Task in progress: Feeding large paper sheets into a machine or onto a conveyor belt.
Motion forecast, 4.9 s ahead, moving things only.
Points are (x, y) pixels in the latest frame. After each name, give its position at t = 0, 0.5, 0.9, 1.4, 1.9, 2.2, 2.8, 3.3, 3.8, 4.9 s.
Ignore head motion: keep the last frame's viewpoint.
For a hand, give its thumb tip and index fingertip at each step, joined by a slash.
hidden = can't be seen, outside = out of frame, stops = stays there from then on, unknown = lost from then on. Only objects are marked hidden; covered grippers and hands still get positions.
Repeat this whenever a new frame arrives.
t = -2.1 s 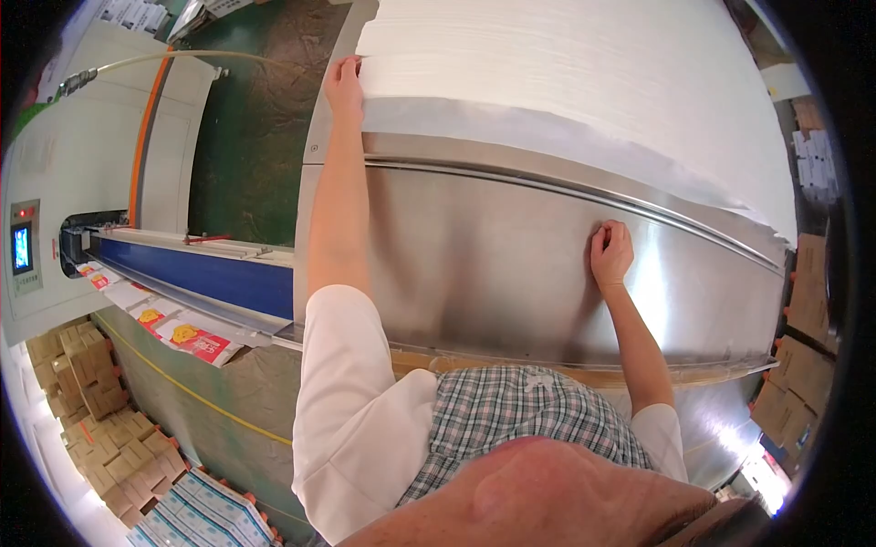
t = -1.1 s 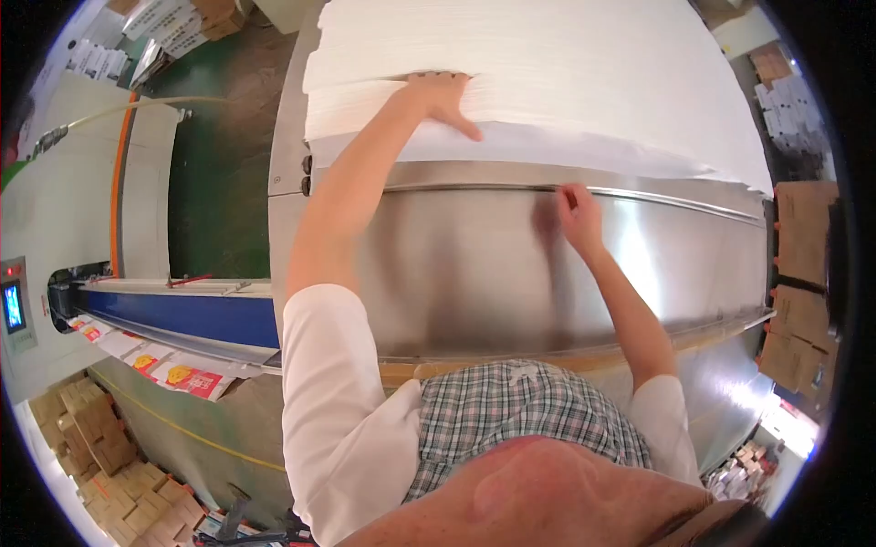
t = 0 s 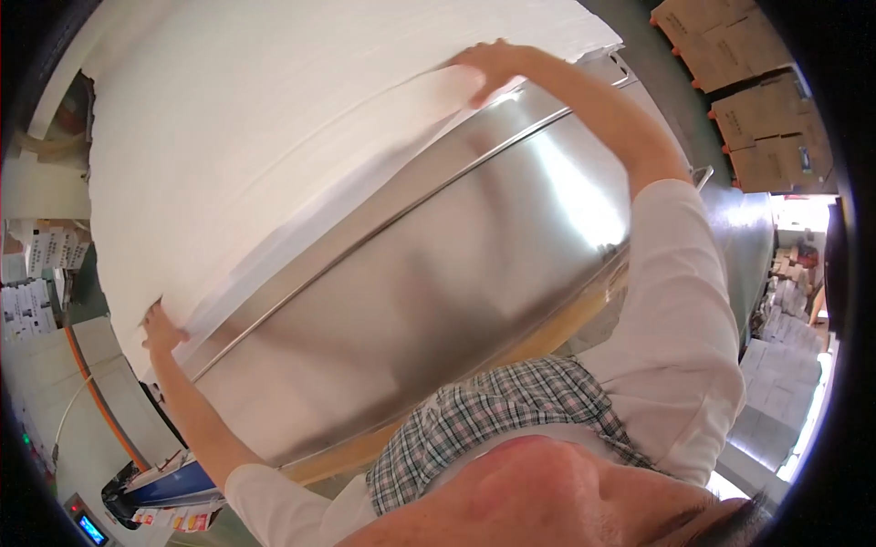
long white tissue paper stack: (335, 164) (360, 145) (338, 147) (415, 314) (443, 342) (423, 312) (414, 298) (351, 327) (297, 364) (262, 392)
left hand: (184, 347)/(153, 305) (170, 348)/(154, 319) (144, 353)/(124, 338) (195, 443)/(175, 431) (248, 467)/(230, 449) (222, 433)/(219, 409) (395, 358)/(396, 341) (291, 389)/(278, 382) (201, 435)/(198, 437) (186, 415)/(182, 410)
right hand: (478, 108)/(448, 68) (554, 59)/(537, 35) (597, 30)/(591, 3) (651, 138)/(648, 111) (649, 190)/(637, 169) (635, 147)/(610, 135) (524, 175)/(510, 158) (412, 294)/(400, 291) (306, 366)/(298, 366) (283, 390)/(271, 390)

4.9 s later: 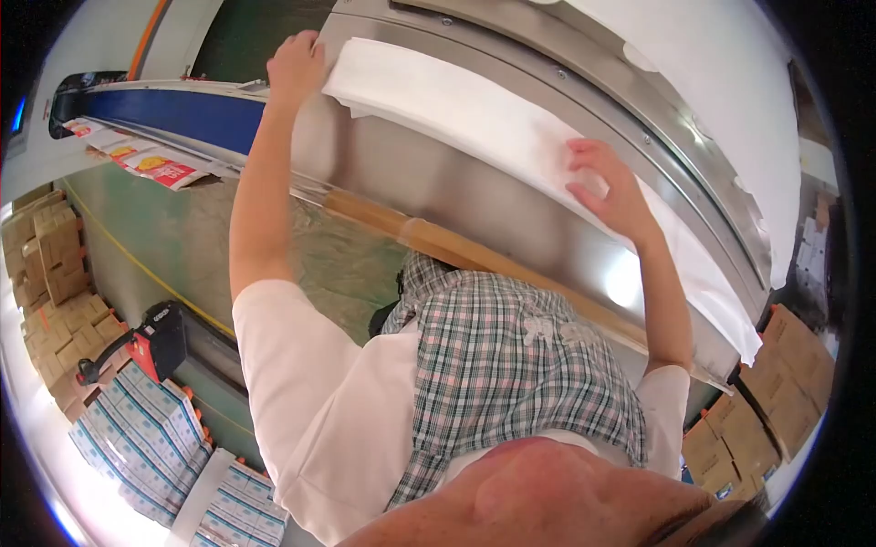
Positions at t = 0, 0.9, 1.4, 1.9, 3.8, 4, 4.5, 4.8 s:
long white tissue paper stack: (554, 153) (500, 128) (616, 194) (657, 253) (658, 233) (666, 241) (630, 232) (589, 226)
left hand: (333, 46)/(328, 39) (350, 107)/(352, 104) (451, 55)/(441, 55) (356, 89)/(344, 96) (522, 128)/(488, 115) (520, 129)/(487, 117) (518, 124)/(501, 109) (520, 187)/(513, 165)
right hand: (582, 183)/(583, 170) (363, 71)/(374, 78) (505, 132)/(503, 109) (684, 269)/(683, 254) (736, 287)/(735, 286) (748, 292)/(746, 291) (744, 288)/(743, 282) (713, 300)/(711, 287)

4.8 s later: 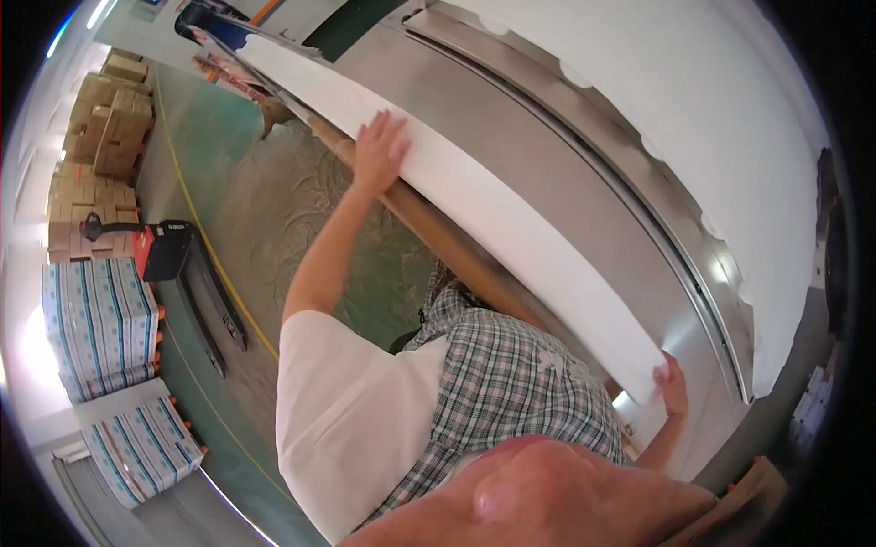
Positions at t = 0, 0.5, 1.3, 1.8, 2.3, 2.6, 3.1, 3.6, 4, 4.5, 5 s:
long white tissue paper stack: (472, 198) (348, 106) outside outside outside outside outside outside outside hidden hidden
long white tissue paper stack: hidden hidden hidden (598, 73) (583, 77) (601, 96) (602, 104) (645, 144) (659, 171) (655, 178) (623, 164)
left hand: (405, 141)/(402, 122) (405, 134)/(404, 120) (401, 39)/(403, 29) outside outside (496, 4)/(493, 1) (500, 51)/(521, 25) (494, 28)/outside (456, 16)/outside (443, 10)/outside outside
right hand: (657, 369)/(659, 356) (527, 233)/(534, 221) (602, 179)/(596, 180) (624, 172)/(614, 186) (607, 160)/(600, 175) (582, 151)/(578, 162) (524, 20)/(527, 16) (676, 134)/(685, 141) (743, 322)/(754, 278) (754, 333)/(766, 318) (777, 404)/(794, 392)

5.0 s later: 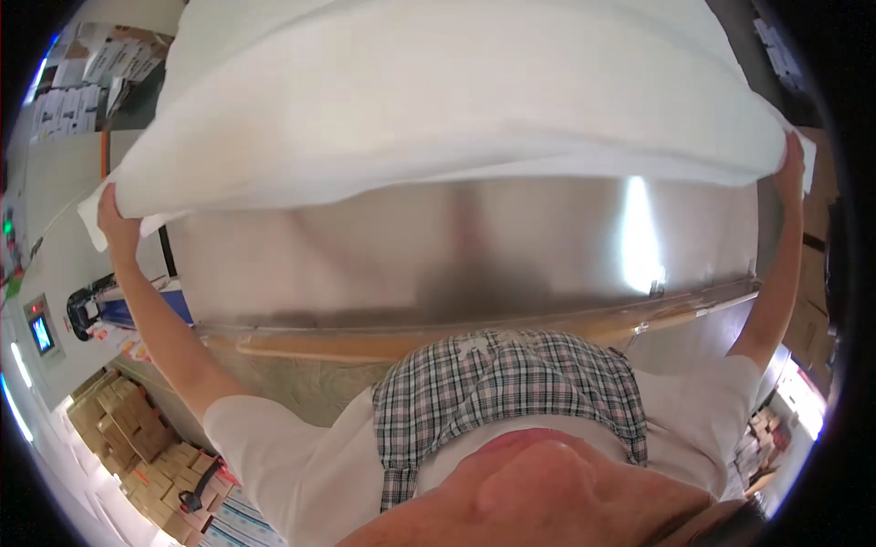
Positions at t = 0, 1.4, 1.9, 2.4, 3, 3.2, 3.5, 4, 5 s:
long white tissue paper stack: (445, 103) (482, 235) (448, 193) (398, 207) (363, 208) (362, 210) (364, 209) (347, 217) (381, 228)
left hand: (133, 207)/(113, 187) (229, 256)/(234, 238) (384, 263)/(375, 246) (207, 293)/(210, 288) (191, 275)/(170, 266) (190, 268)/(176, 257) (184, 243)/(180, 226) (178, 281)/(164, 263) (172, 275)/(173, 276)
right hand: (775, 142)/(782, 121) (734, 205)/(724, 197) (514, 178)/(490, 154) (377, 249)/(373, 220) (315, 271)/(303, 257) (284, 264)/(280, 244) (285, 264)/(287, 250) (277, 276)/(269, 275) (452, 246)/(441, 230)

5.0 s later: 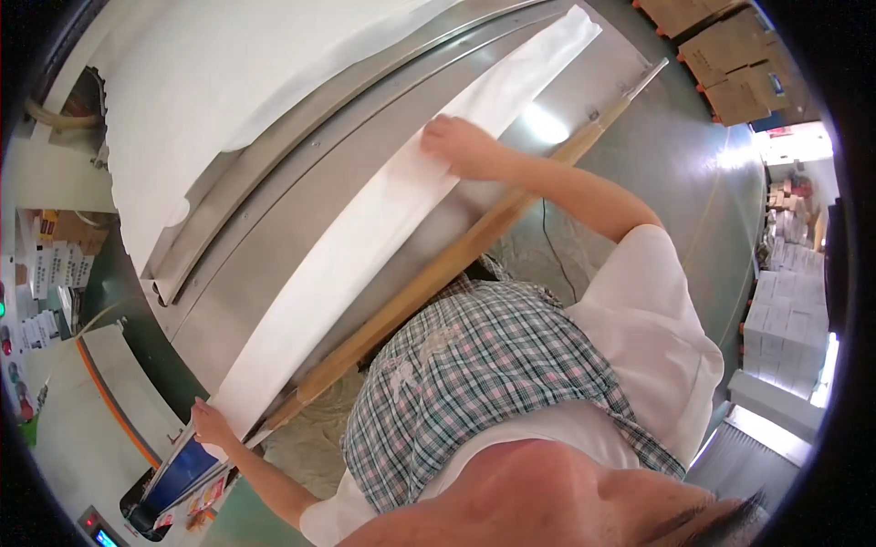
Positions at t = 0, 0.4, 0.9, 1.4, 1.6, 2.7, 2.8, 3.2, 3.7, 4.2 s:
long white tissue paper stack: (376, 226) (405, 189) (442, 154) (447, 139) (447, 142) (396, 191) (383, 205) (358, 267) (272, 353) (222, 430)
left hand: (199, 397)/(201, 402) (255, 317)/(244, 327) (252, 322)/(242, 334) (251, 323)/(242, 334) (250, 321)/(242, 332) (258, 318)/(254, 322) (254, 331)/(245, 337) (298, 331)/(280, 332) (300, 333)/(286, 332) (313, 347)/(295, 340)
right hand: (444, 168)/(428, 155) (513, 69)/(507, 61) (580, 27)/(579, 33) outside (586, 8)/(585, 14) (549, 19)/(543, 19) (531, 29)/(529, 34) (527, 96)/(509, 86) (419, 200)/(408, 190) (314, 315)/(307, 294)

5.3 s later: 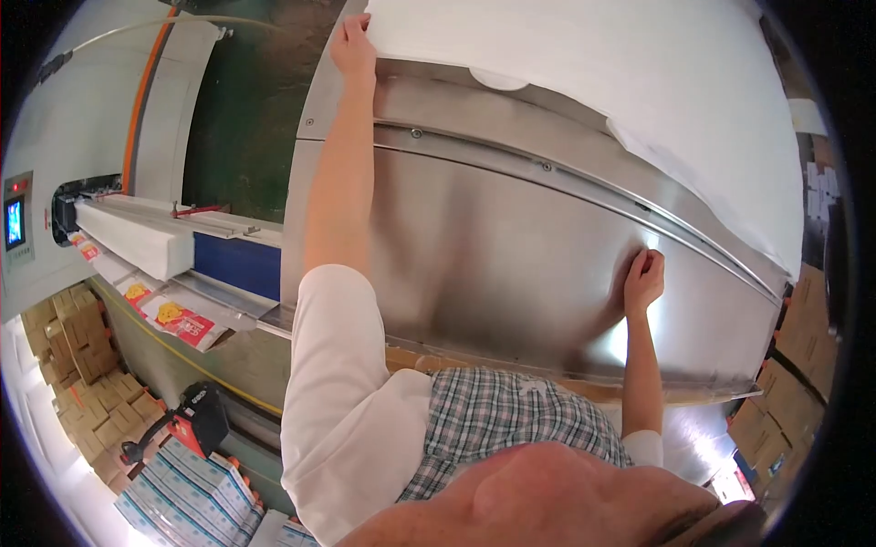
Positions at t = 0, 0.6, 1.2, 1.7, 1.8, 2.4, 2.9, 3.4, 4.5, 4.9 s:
long white tissue paper stack: (602, 82) (603, 95) (607, 100) (623, 122) (628, 126) (704, 180) (714, 192) (730, 222) (657, 290) (664, 287)
left hand: (353, 18)/(366, 18) (360, 25)/(369, 33) (516, 121)/(521, 55) (512, 119)/(518, 55) (498, 108)/(505, 43) (408, 106)/(420, 41) (420, 85)/(434, 46) (379, 58)/(377, 3) (370, 223)/(377, 199) (589, 251)/(595, 240)
right hand: (644, 252)/(647, 254) (649, 246)/(651, 247) (627, 171)/(627, 166) (664, 123)/(668, 121) (692, 150)/(697, 143) (762, 255)/(762, 212) (775, 252)/(783, 238) (806, 292)/(815, 282) (752, 325)/(747, 308) (755, 288)/(750, 280)

